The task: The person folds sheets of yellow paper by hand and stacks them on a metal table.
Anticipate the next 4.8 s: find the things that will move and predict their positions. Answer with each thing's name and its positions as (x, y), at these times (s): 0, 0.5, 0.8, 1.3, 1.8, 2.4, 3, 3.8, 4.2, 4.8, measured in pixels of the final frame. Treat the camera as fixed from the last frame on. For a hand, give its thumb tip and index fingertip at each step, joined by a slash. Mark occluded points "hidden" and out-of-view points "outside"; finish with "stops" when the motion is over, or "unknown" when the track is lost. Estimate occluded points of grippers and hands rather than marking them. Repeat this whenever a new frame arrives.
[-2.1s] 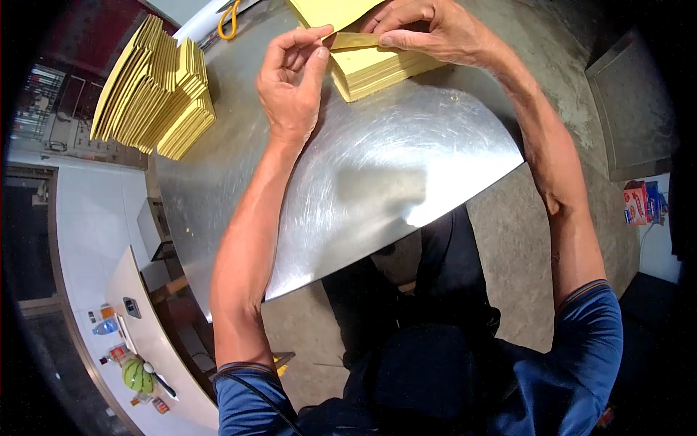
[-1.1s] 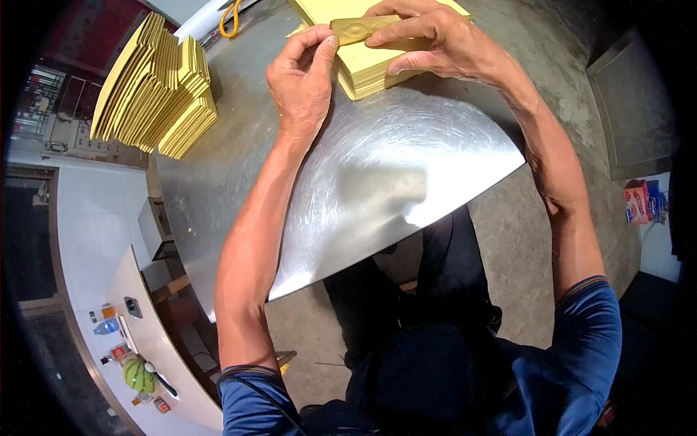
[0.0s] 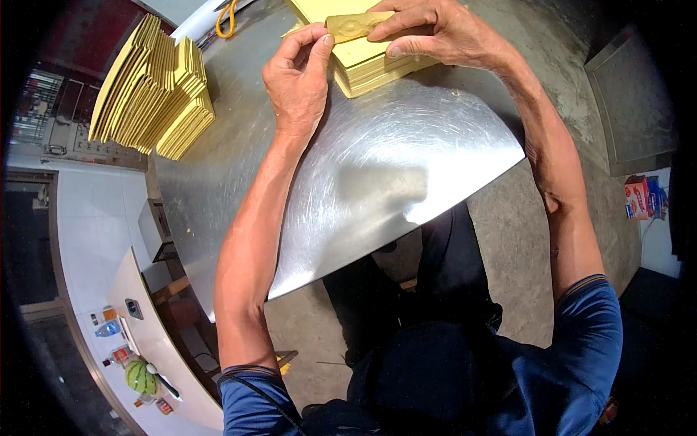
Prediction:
yellow embossed paper sheets: (353, 14) (350, 12) (349, 10) (347, 4) outside (345, 38) (223, 177) (223, 218) (229, 228) (252, 251)
left hand: (328, 39)/(326, 30) (328, 38)/(326, 29) (327, 42)/(325, 30) (336, 46)/(337, 34) (320, 37)/(313, 25) (300, 100)/(300, 76) (159, 305)/(157, 278) (192, 298)/(175, 276) (200, 298)/(181, 272) (240, 320)/(232, 299)
right hand: (388, 52)/(373, 34) (385, 41)/(385, 32) (382, 36)/(386, 30) (380, 35)/(380, 20) (389, 13)/outside (397, 52)/(391, 40) (323, 90)/outside (332, 140)/(327, 94) (358, 165)/(339, 106) (303, 132)/(315, 113)

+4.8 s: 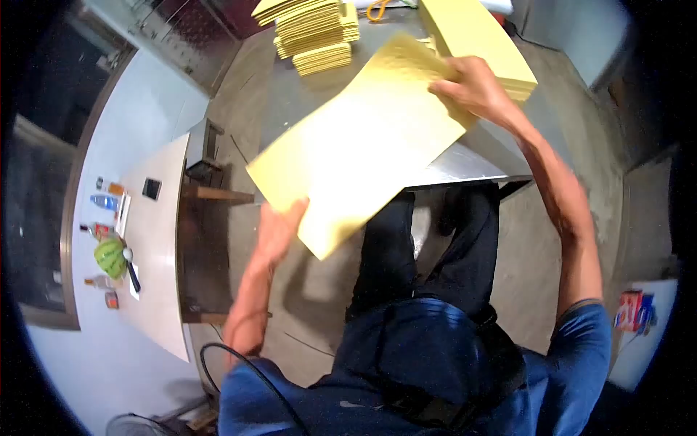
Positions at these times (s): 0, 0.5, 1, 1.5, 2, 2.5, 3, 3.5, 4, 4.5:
yellow embossed paper sheets: (359, 142) (389, 117) (413, 127) (405, 130) (408, 124) (407, 134) (409, 138) (403, 119) (397, 113) (396, 120)
left hand: (304, 198)/(301, 184) (391, 173)/(400, 162) (440, 224)/(450, 222) (357, 192)/(375, 172) (366, 188)/(375, 172) (369, 197)/(377, 192) (365, 192)/(375, 180) (368, 161)/(363, 158) (364, 149)/(359, 149) (364, 166)/(361, 141)
right hand: (433, 87)/(441, 83) (419, 89)/(411, 73) (475, 175)/(452, 161) (461, 180)/(450, 166) (458, 185)/(449, 165) (483, 158)/(465, 136) (479, 187)/(455, 170) (458, 151)/(462, 149) (451, 150)/(461, 149) (447, 160)/(452, 145)

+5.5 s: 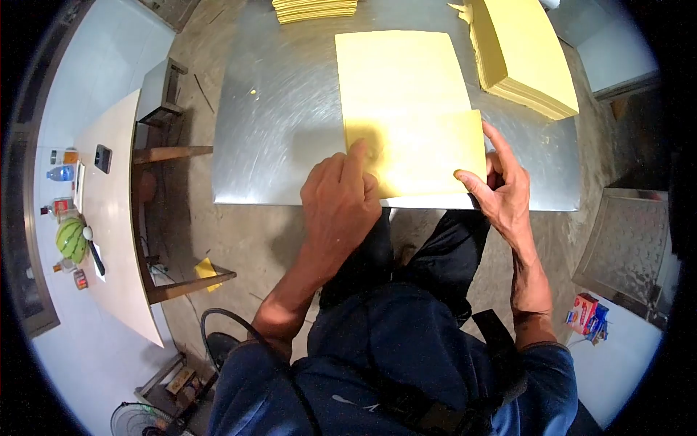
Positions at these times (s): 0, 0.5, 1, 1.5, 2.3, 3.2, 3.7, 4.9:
yellow embossed paper sheets: (406, 112) (407, 112) (408, 110) (409, 111) (412, 112) (410, 120) (416, 116) (424, 193)
left hand: (354, 175)/(362, 142) (354, 173)/(361, 140) (353, 173)/(360, 138) (356, 171)/(360, 138) (361, 162)/(361, 139) (423, 215)/(432, 164) (378, 216)/(374, 169) (352, 214)/(370, 200)
right hand: (458, 176)/(482, 123) (456, 172)/(482, 121) (457, 173)/(483, 126) (455, 169)/(479, 129) (406, 233)/(402, 193) (452, 219)/(448, 192) (404, 241)/(405, 191) (464, 230)/(461, 208)

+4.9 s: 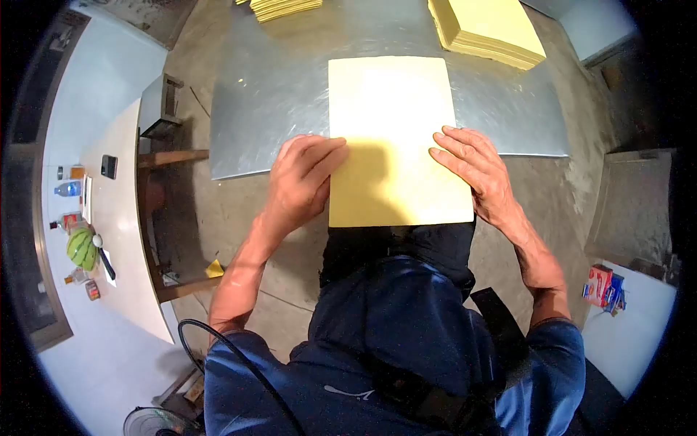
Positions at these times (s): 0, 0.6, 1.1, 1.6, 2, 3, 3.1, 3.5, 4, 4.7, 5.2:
yellow embossed paper sheets: (394, 140) (394, 96) (383, 84) (376, 86) (375, 86) (379, 89) (378, 89) (384, 88) (380, 88) (373, 91) (381, 93)
left hand: (331, 168)/(343, 149) (339, 113)/(327, 91) (334, 109)/(324, 85) (341, 119)/(328, 97) (333, 109)/(325, 97) (334, 110)/(327, 99) (334, 111)/(328, 102) (334, 103)/(331, 93) (335, 101)/(333, 90) (345, 107)/(334, 63) (345, 107)/(335, 64)
right hand: (444, 176)/(434, 151) (439, 120)/(454, 79) (431, 111)/(452, 59) (432, 99)/(442, 75) (426, 100)/(437, 73) (422, 98)/(434, 79) (425, 92)/(438, 68) (362, 86)/(361, 53) (389, 93)/(391, 57) (385, 91)/(385, 58) (412, 90)/(410, 53)

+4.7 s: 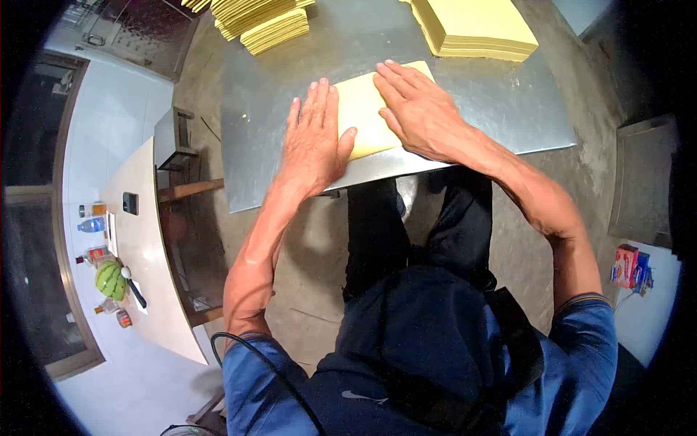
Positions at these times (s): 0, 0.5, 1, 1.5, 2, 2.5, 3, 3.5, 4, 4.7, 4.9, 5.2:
yellow embossed paper sheets: (370, 111) (378, 112) (390, 106) (382, 105) (392, 107) (386, 108) (378, 107) (396, 105) stops
left hand: (346, 130)/(329, 89) (346, 131)/(330, 90) (392, 138)/(362, 79) unknown
right hand: (381, 110)/(377, 76) (408, 104)/(401, 67) (417, 105)/(411, 66) (368, 151)/(350, 81) (431, 138)/(419, 72) (432, 135)/(416, 71) (385, 148)/(360, 81) (433, 134)/(418, 68) stops

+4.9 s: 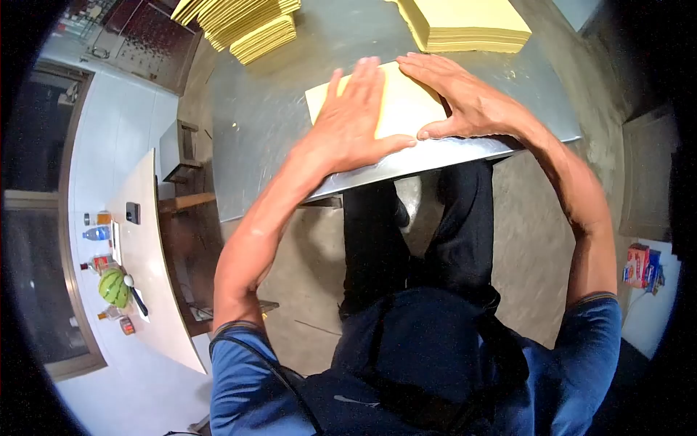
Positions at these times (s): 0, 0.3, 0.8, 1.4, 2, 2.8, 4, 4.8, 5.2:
left hand: (408, 144)/(378, 68) (374, 142)/(344, 75) (355, 148)/(327, 85) (418, 133)/(391, 63) (354, 152)/(327, 84) (416, 135)/(393, 61) (391, 141)/(363, 67) (350, 155)/(321, 86) (348, 146)/(321, 83)
right hand: (425, 132)/(403, 60) (426, 135)/(402, 62) (378, 146)/(345, 79) (435, 129)/(412, 59) (396, 135)/(369, 70) (433, 126)/(415, 57) (432, 125)/(414, 57) (374, 143)/(348, 77) (444, 117)/(435, 57)

